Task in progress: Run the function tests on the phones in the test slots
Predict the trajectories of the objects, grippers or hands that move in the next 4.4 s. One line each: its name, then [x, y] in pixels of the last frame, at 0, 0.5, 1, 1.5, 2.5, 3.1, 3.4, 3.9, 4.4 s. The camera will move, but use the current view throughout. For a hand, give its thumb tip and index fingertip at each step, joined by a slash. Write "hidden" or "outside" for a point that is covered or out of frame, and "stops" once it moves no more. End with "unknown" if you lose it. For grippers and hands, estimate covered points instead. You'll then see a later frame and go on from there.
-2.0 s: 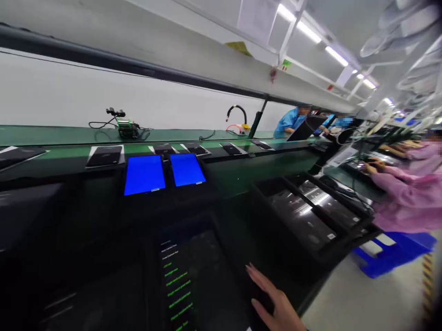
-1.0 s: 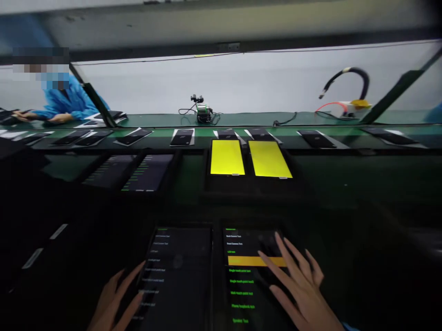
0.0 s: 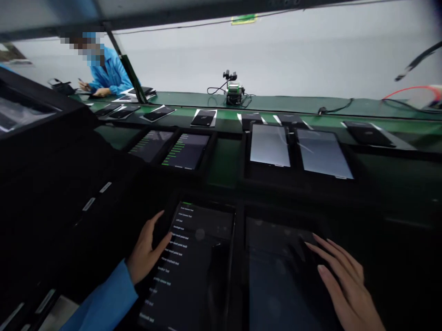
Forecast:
left hand: [167, 235]/[161, 213] [150, 292]/[150, 239] [147, 301]/[149, 241] [158, 308]/[154, 245] [160, 247]/[160, 245] [175, 237]/[175, 219] [171, 233]/[172, 217] [168, 231]/[169, 215] [169, 232]/[173, 220]
right hand: [320, 266]/[308, 245] [328, 266]/[315, 250] [327, 262]/[315, 249] [327, 264]/[313, 250] [321, 268]/[306, 252] stops

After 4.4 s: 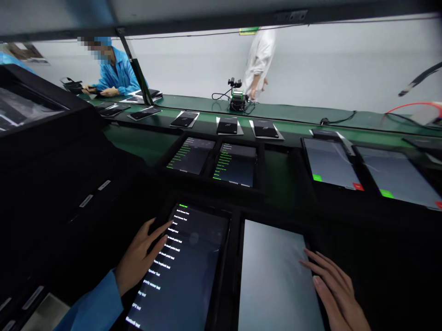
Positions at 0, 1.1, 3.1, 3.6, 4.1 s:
black tablet with test screen: [280, 285] [280, 285] [281, 294] [300, 298] [284, 269]
black tablet with test screen: [185, 270] [185, 270] hidden hidden [202, 237]
right hand: [314, 275]/[299, 263] [309, 274]/[298, 261] [331, 300]/[318, 272] [372, 310]/[350, 279] [325, 273]/[332, 247]

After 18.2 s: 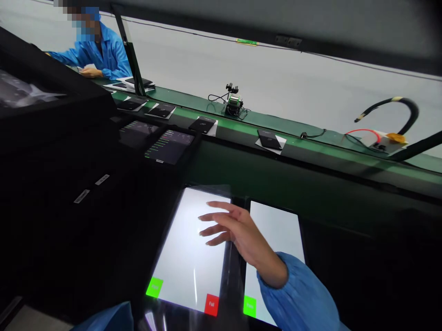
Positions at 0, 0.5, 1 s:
right hand: [212, 214]/[208, 205] [221, 207]/[221, 209] [219, 204]/[222, 210]

